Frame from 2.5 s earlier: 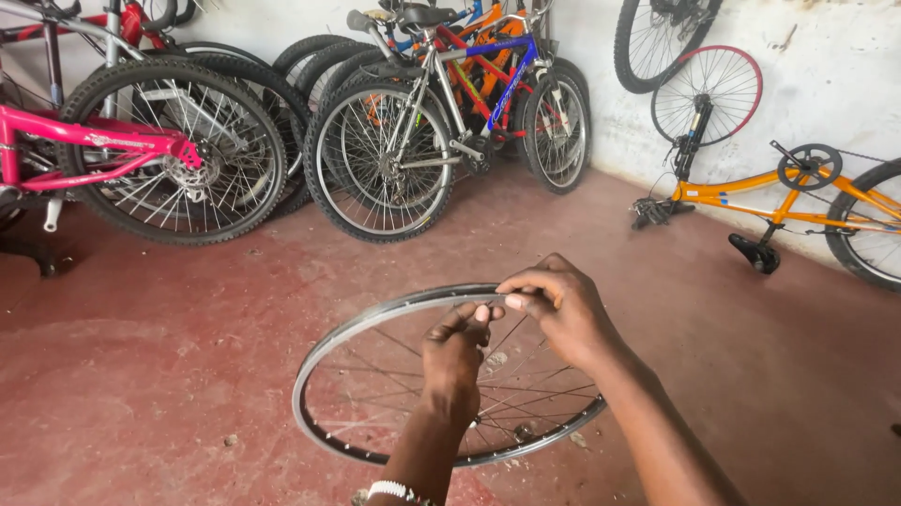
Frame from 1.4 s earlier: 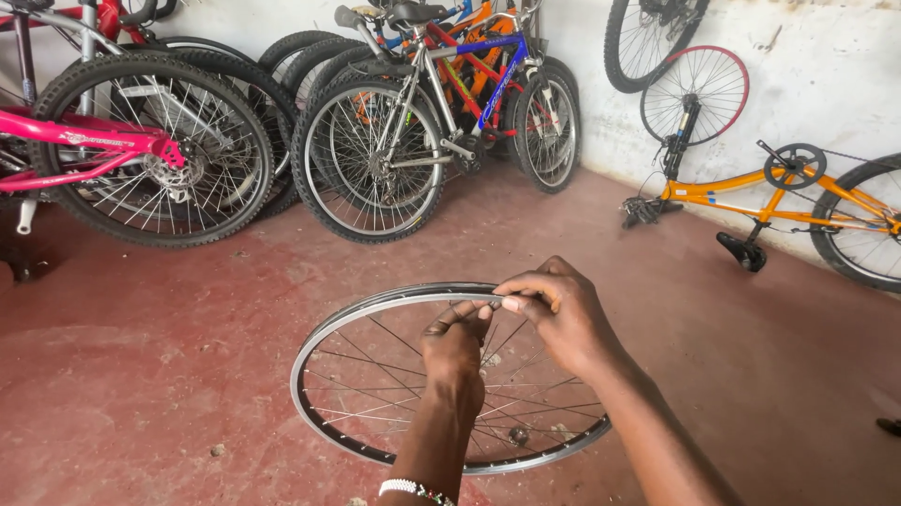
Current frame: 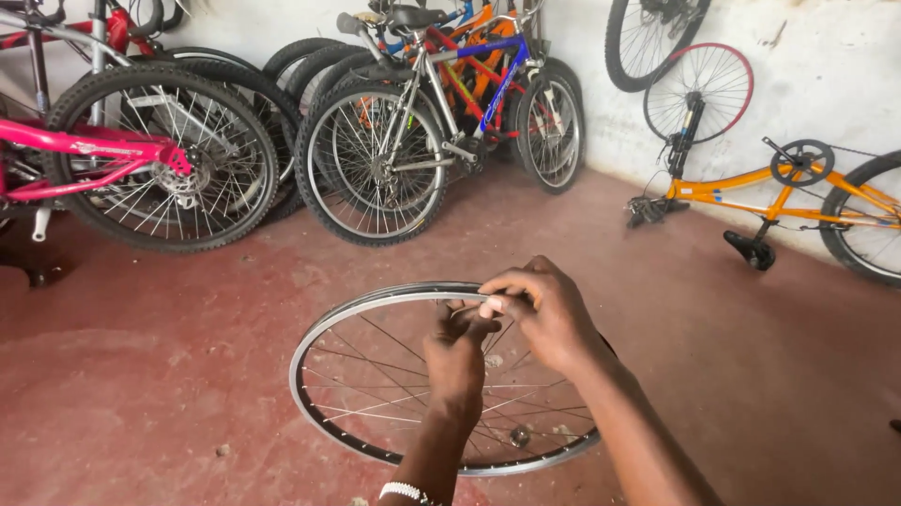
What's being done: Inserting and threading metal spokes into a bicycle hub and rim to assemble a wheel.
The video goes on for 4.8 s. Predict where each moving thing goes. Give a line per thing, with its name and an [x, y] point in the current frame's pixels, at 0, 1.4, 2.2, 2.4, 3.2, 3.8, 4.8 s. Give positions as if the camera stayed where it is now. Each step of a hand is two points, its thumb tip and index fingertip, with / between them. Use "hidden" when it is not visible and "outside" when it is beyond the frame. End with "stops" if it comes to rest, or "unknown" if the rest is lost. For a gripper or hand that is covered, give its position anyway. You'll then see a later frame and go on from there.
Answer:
spoked bicycle wheel without tire: [456, 379] [458, 382] [468, 381] stops
left hand: [495, 323]/[485, 305] [480, 303]/[472, 305] [485, 309]/[485, 303] [487, 300]/[481, 302] [491, 303]/[490, 293] [502, 303]/[484, 290] [491, 298]/[480, 293]

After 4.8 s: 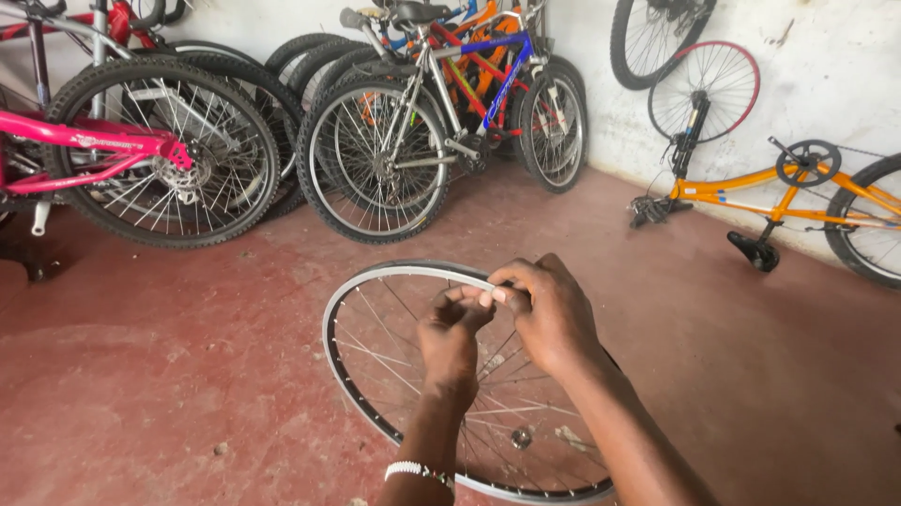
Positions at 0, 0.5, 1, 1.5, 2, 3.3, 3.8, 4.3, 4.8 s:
left hand: [493, 296]/[483, 290] [490, 292]/[494, 292] [484, 297]/[491, 294] [501, 297]/[485, 291] [485, 295]/[494, 297] [507, 303]/[491, 298] [495, 295]/[505, 299] [494, 295]/[508, 302] [504, 302]/[494, 300]

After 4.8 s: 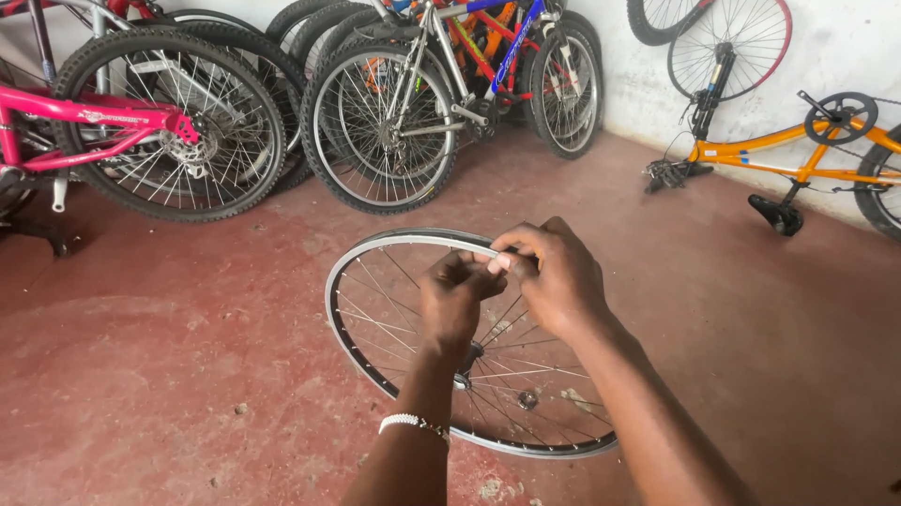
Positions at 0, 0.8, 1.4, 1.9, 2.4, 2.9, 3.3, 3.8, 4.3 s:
spoked bicycle wheel without tire: [477, 346] [476, 344] [474, 341] [471, 338] [456, 333] [465, 335] [471, 329] [467, 336] [447, 334]
thin metal spoke: hidden hidden hidden hidden [473, 307] [479, 297] [495, 293] [478, 301] [457, 301]
left hand: [502, 263]/[493, 261] [495, 258]/[506, 264] [498, 262]/[495, 262] [499, 259]/[507, 268] [493, 272]/[490, 261] [451, 338]/[449, 343] [471, 350]/[463, 344] [459, 355]/[449, 350] [449, 351]/[431, 353]
right hand: [511, 257]/[498, 249] [510, 254]/[502, 247] [504, 255]/[497, 247] [510, 254]/[504, 244] [474, 320]/[467, 317] [473, 316]/[465, 318] [487, 312]/[478, 315] [468, 324]/[463, 326] [454, 327]/[447, 327]

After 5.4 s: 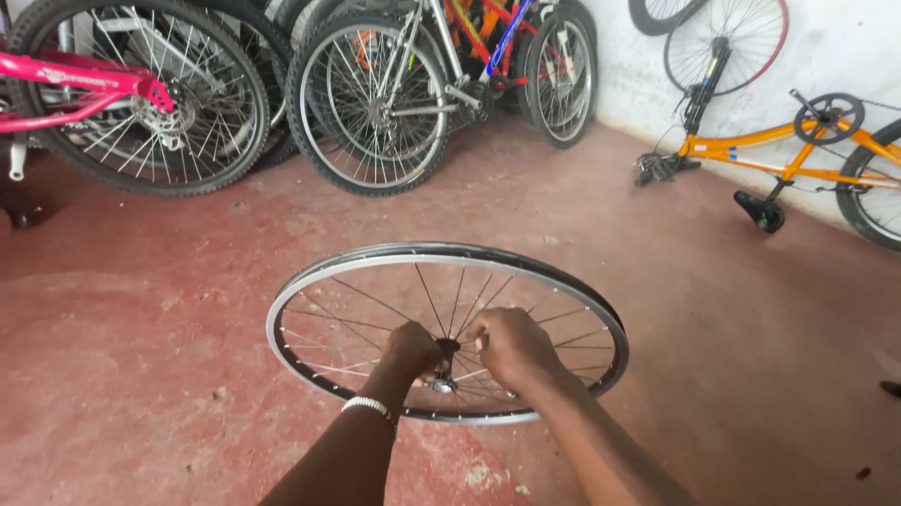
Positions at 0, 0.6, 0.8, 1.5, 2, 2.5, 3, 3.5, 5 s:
spoked bicycle wheel without tire: [448, 336] [464, 334] [457, 340] [476, 328] [466, 330] [454, 328] [432, 336] [397, 322] [416, 320]
thin metal spoke: [474, 305] [483, 303] [485, 306] [502, 289] [498, 294] [477, 334] [458, 357] [462, 360] [454, 360]
left hand: [442, 364]/[433, 358] [456, 360]/[457, 360] [465, 383]/[452, 386] [426, 408]/[423, 408] [469, 401]/[449, 392] [478, 325]/[456, 344] [439, 244]/[406, 256] [356, 221]/[333, 264] [396, 228]/[360, 271]
right hand: [477, 346]/[465, 344] [481, 348]/[471, 345] [487, 348]/[474, 346] [484, 323]/[481, 326] [478, 325]/[480, 334] [476, 344]/[470, 347] [451, 385]/[461, 379] [485, 394]/[472, 404] [450, 375]/[451, 376]

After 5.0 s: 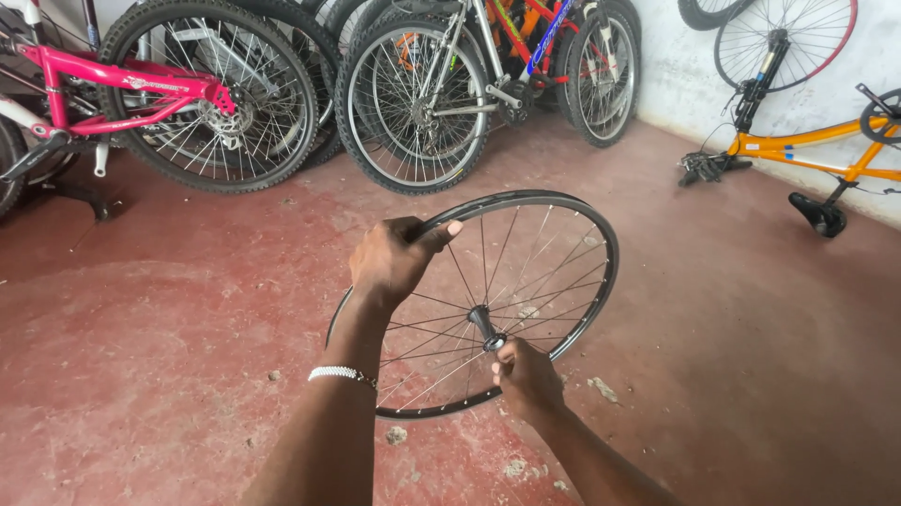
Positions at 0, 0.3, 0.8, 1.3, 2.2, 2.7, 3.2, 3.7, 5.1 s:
spoked bicycle wheel without tire: [474, 308] [469, 306] [459, 329] [526, 325] [512, 331] [526, 350] [521, 348] [508, 361] [475, 319]
left hand: [458, 221]/[423, 260] [457, 211]/[425, 251] [427, 216]/[414, 247] [356, 270]/[360, 298] [497, 333]/[495, 324] [427, 323]/[421, 318] [424, 248]/[439, 246] [461, 230]/[487, 245] [501, 235]/[486, 227]
right hand: [496, 365]/[497, 366] [511, 401]/[516, 401] [522, 321]/[523, 342] [570, 320]/[571, 341] [545, 281]/[548, 306] [559, 303]/[560, 325] [569, 329]/[555, 339] [546, 358]/[540, 386] [511, 263]/[510, 255]

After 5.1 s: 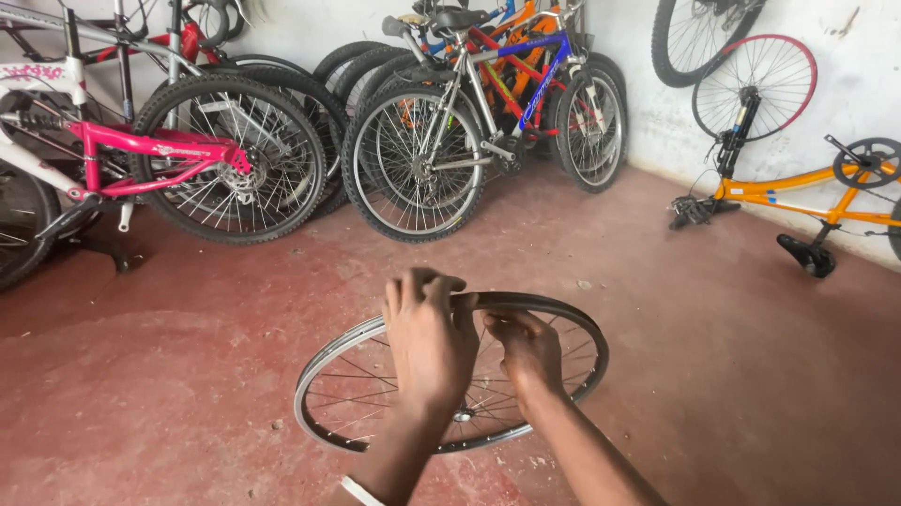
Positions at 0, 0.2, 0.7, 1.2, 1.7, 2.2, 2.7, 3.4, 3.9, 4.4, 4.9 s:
spoked bicycle wheel without tire: [453, 372] [459, 372] [458, 362] [451, 355] [447, 330] [447, 340] [443, 337] [442, 340] [443, 333] [447, 334] [433, 335]
left hand: [473, 299]/[460, 292] [465, 311]/[477, 355] [489, 279]/[498, 295] [471, 272]/[485, 286] [457, 277]/[478, 281] [476, 282]/[490, 285] [482, 278]/[497, 283] [489, 275]/[509, 278] [482, 260]/[501, 274] [474, 263]/[492, 274] [460, 258]/[480, 268]
right hand: [487, 320]/[486, 313] [489, 319]/[490, 313] [534, 346]/[525, 340] [534, 366]/[530, 353] [531, 320]/[523, 327] [532, 303]/[529, 296] [515, 281]/[516, 281] [505, 268]/[514, 278] [505, 269]/[513, 271] [503, 270]/[508, 268] [486, 270]/[488, 273]

